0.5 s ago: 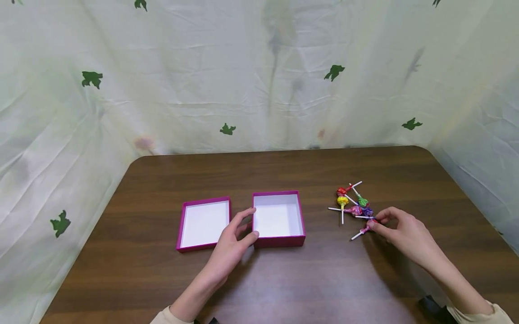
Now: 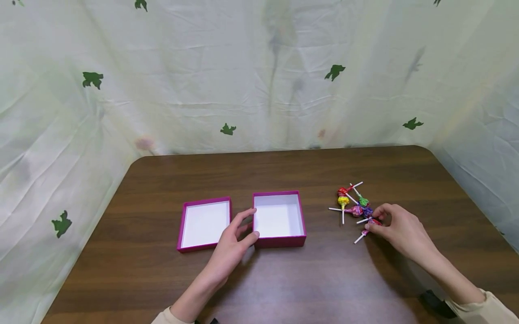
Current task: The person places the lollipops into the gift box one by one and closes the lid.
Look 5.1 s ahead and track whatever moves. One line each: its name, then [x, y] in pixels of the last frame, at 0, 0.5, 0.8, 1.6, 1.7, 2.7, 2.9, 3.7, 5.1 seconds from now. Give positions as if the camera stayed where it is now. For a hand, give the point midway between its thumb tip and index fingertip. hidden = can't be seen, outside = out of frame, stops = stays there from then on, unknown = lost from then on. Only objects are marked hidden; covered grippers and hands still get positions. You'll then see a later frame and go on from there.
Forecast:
pink lollipop: [371, 226] [367, 225] [366, 224] [353, 220] [349, 219] [316, 214] [305, 213] [272, 209] [262, 209]
right hand: [361, 222] [356, 223] [355, 223] [344, 221] [340, 221] [310, 217] [301, 217] [268, 210] [258, 208]

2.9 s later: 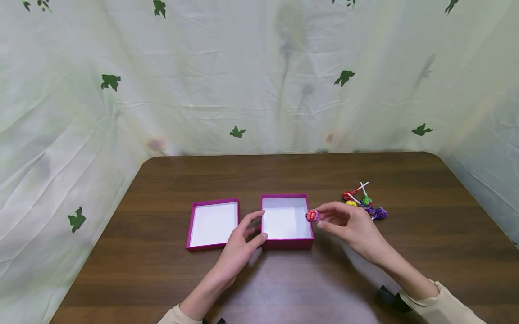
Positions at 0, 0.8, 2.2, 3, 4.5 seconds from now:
pink lollipop: [314, 216] [281, 211] [270, 211] stops
right hand: [309, 220] [276, 212] [266, 210] [266, 212] [278, 212]

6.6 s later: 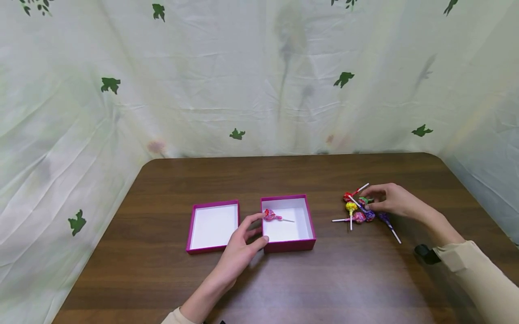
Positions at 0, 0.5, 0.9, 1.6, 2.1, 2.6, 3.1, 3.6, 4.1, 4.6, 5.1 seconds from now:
green lollipop: [366, 201] [364, 199] [355, 198] [327, 206] [295, 210] [274, 218] [269, 223] stops
right hand: [355, 203] [355, 202] [347, 202] [319, 210] [287, 214] [268, 222] [264, 225] [265, 222] [264, 223] [264, 217] [278, 214]

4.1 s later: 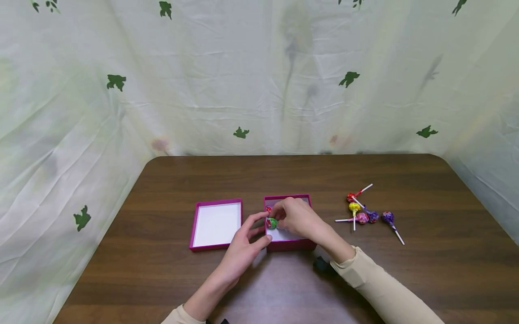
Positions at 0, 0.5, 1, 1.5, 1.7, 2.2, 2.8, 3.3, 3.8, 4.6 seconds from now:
yellow lollipop: [354, 208] [354, 208] [354, 208] [354, 208] [354, 208] [354, 208] [344, 204] [340, 203] [341, 203] [329, 201]
right hand: [267, 221] [267, 216] [281, 213] [317, 205] [329, 206] [346, 208] [336, 207] [332, 205] [333, 205] [322, 205]

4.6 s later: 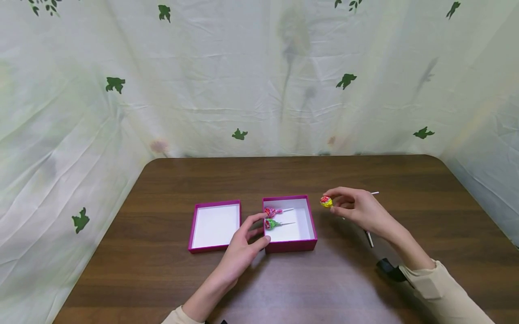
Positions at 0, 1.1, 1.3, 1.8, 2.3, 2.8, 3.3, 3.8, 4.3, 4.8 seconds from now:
yellow lollipop: [327, 202] [289, 211] [283, 214] [273, 226] [272, 230] [272, 232] stops
right hand: [320, 206] [284, 213] [278, 215] [271, 226] [270, 228] [271, 231] [271, 231] [272, 217] [308, 206] [338, 213]

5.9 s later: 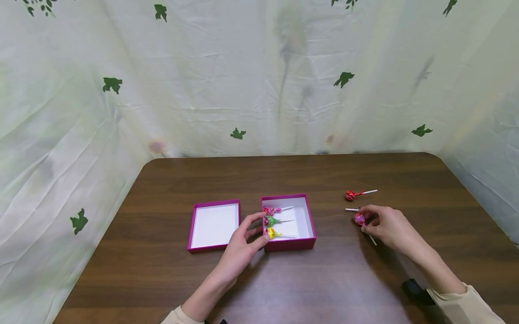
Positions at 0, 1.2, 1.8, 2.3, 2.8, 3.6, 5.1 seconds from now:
pink lollipop: [360, 220] [331, 210] [297, 212] [280, 224] [273, 237] stops
right hand: [352, 222] [323, 213] [290, 214] [275, 226] [272, 236] [272, 236] [297, 208]

